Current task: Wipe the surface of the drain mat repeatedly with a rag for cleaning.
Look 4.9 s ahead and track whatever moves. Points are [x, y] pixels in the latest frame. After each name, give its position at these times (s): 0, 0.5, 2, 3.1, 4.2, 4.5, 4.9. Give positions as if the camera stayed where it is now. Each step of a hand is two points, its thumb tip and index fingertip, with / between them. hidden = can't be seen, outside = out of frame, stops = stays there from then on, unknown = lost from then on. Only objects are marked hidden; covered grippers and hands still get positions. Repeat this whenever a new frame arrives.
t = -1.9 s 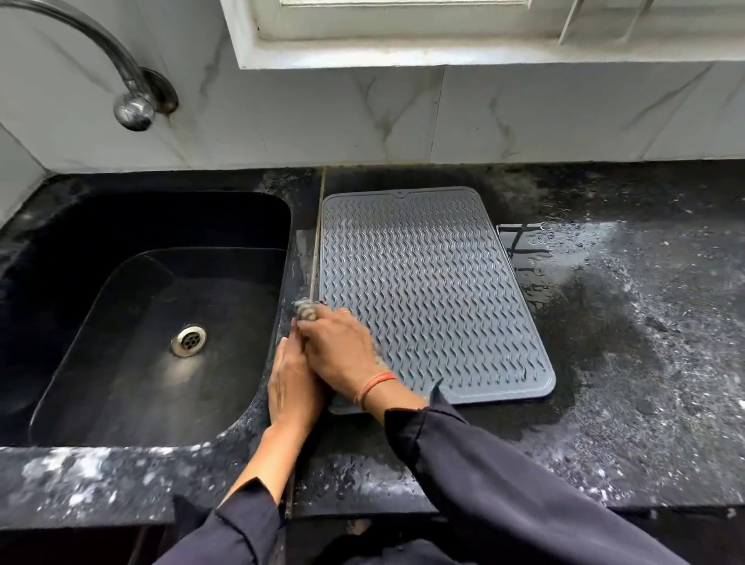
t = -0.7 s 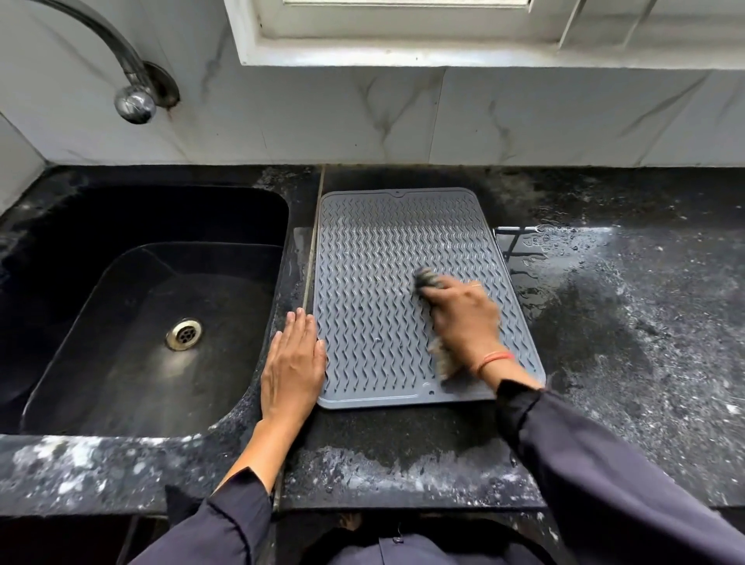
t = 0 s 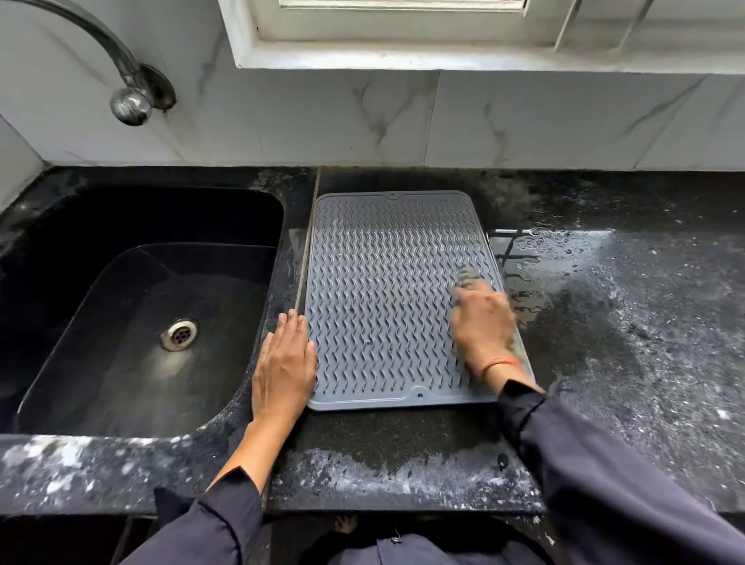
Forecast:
striped beige rag: [476, 303] [499, 305] [446, 321] [418, 334] [470, 336] [372, 345] [429, 335]
right hand: [465, 298]/[460, 290] [479, 302]/[476, 296] [441, 307]/[433, 295] [414, 319]/[407, 306] [466, 318]/[460, 300] [365, 341]/[361, 333] [408, 332]/[408, 328]

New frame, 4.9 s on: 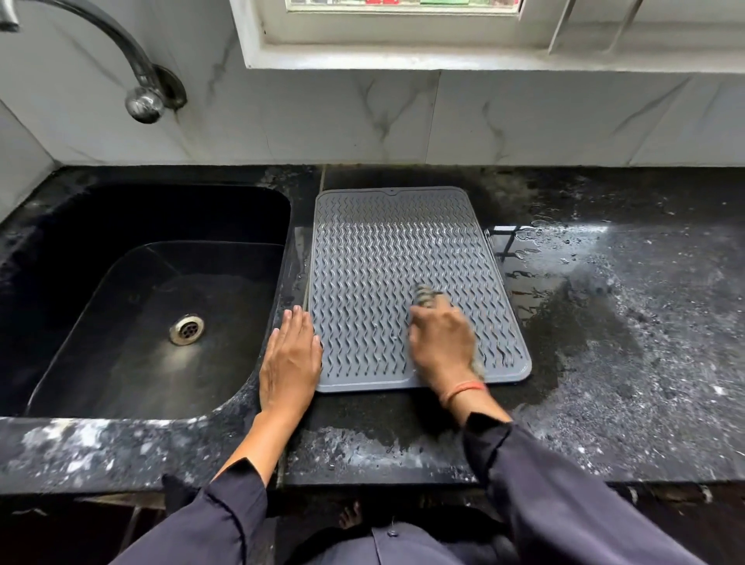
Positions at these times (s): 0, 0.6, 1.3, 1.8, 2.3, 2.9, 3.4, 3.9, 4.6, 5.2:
striped beige rag: [435, 319] [434, 331] [416, 331] [344, 335] [323, 340] [321, 350] [341, 352] [389, 343] [491, 338] [506, 340]
left hand: [314, 335]/[302, 307] [314, 336]/[302, 309] [313, 335]/[301, 308] [310, 337]/[300, 308] [306, 338]/[297, 305] [306, 357]/[294, 327] [314, 358]/[302, 330] stops
right hand: [416, 317]/[415, 313] [410, 329]/[409, 324] [412, 323]/[398, 302] [350, 337]/[328, 321] [318, 344]/[301, 336] [320, 357]/[304, 348] [335, 353]/[324, 347] [367, 340]/[367, 337] [495, 315]/[485, 293] [507, 321]/[504, 302]

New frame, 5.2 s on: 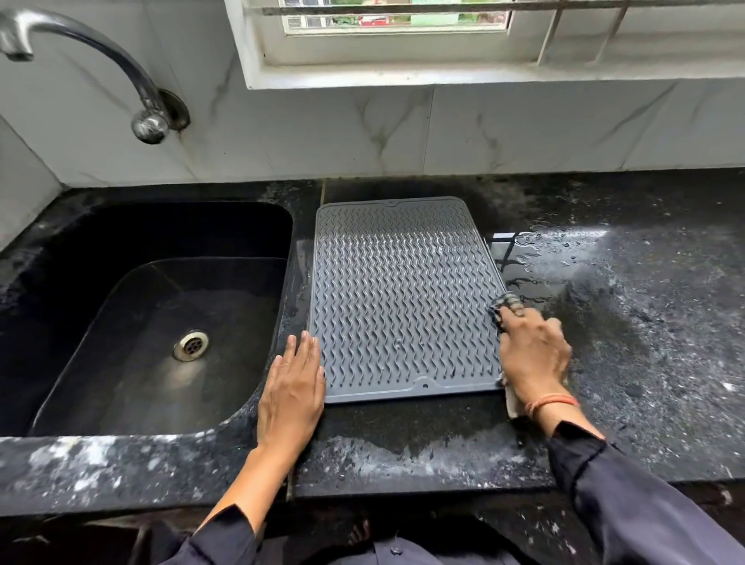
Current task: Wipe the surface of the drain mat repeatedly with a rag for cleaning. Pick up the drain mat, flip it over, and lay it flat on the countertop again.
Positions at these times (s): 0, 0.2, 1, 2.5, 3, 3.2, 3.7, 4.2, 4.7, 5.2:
gray ribbed silicone drain mat: [405, 289] [405, 289] [405, 289] [405, 289] [405, 289] [405, 289] [405, 289] [405, 289] [406, 287] [424, 250]
striped beige rag: [511, 343] [404, 353] [426, 357] [478, 359] [442, 353] [511, 344] [562, 319] [556, 316] stops
left hand: [322, 367]/[311, 335] [322, 367]/[312, 334] [320, 368]/[311, 334] [317, 374]/[310, 335] [316, 375]/[308, 336] [317, 376]/[307, 338] [318, 374]/[307, 339] [332, 338]/[324, 309] [329, 294]/[329, 270] [327, 249]/[319, 214]
right hand: [512, 323]/[507, 305] [387, 348]/[386, 344] [421, 339]/[401, 322] [467, 354]/[457, 332] [437, 364]/[435, 344] [517, 320]/[515, 306] [530, 292]/[551, 282] [500, 308]/[508, 284] [496, 271]/[499, 280] [559, 211]/[557, 209]

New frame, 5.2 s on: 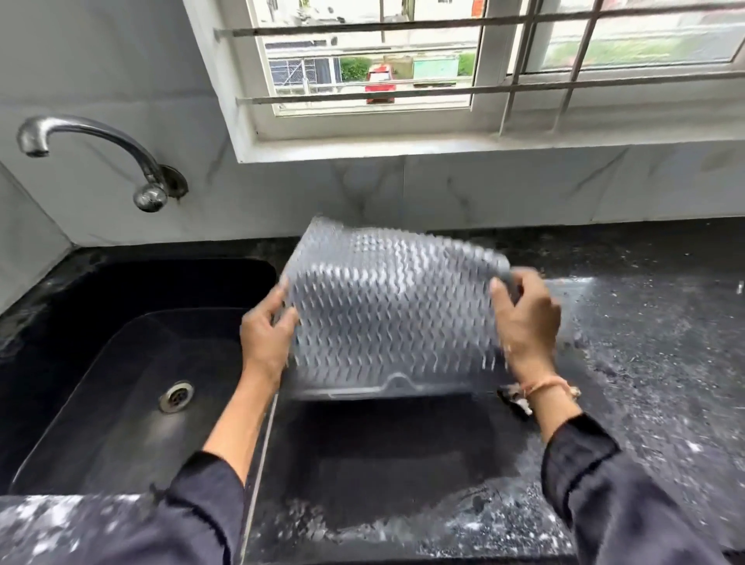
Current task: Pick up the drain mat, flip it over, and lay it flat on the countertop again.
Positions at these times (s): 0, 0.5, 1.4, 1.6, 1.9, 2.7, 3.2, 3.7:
gray ribbed silicone drain mat: [393, 306] [395, 369] [396, 352] [396, 352] [396, 352] [396, 352] [397, 355] [400, 335]
left hand: [291, 311]/[286, 279] [306, 396]/[304, 373] [385, 311]/[369, 283] [384, 300]/[369, 273] [382, 298]/[369, 274] [379, 404]/[362, 378] [332, 380]/[321, 363] [321, 325]/[338, 309]
right hand: [503, 276]/[503, 274] [494, 378]/[499, 391] [406, 306]/[409, 282] [406, 295]/[408, 273] [411, 293]/[420, 271] [419, 387]/[435, 369] [466, 370]/[473, 355] [482, 297]/[474, 307]

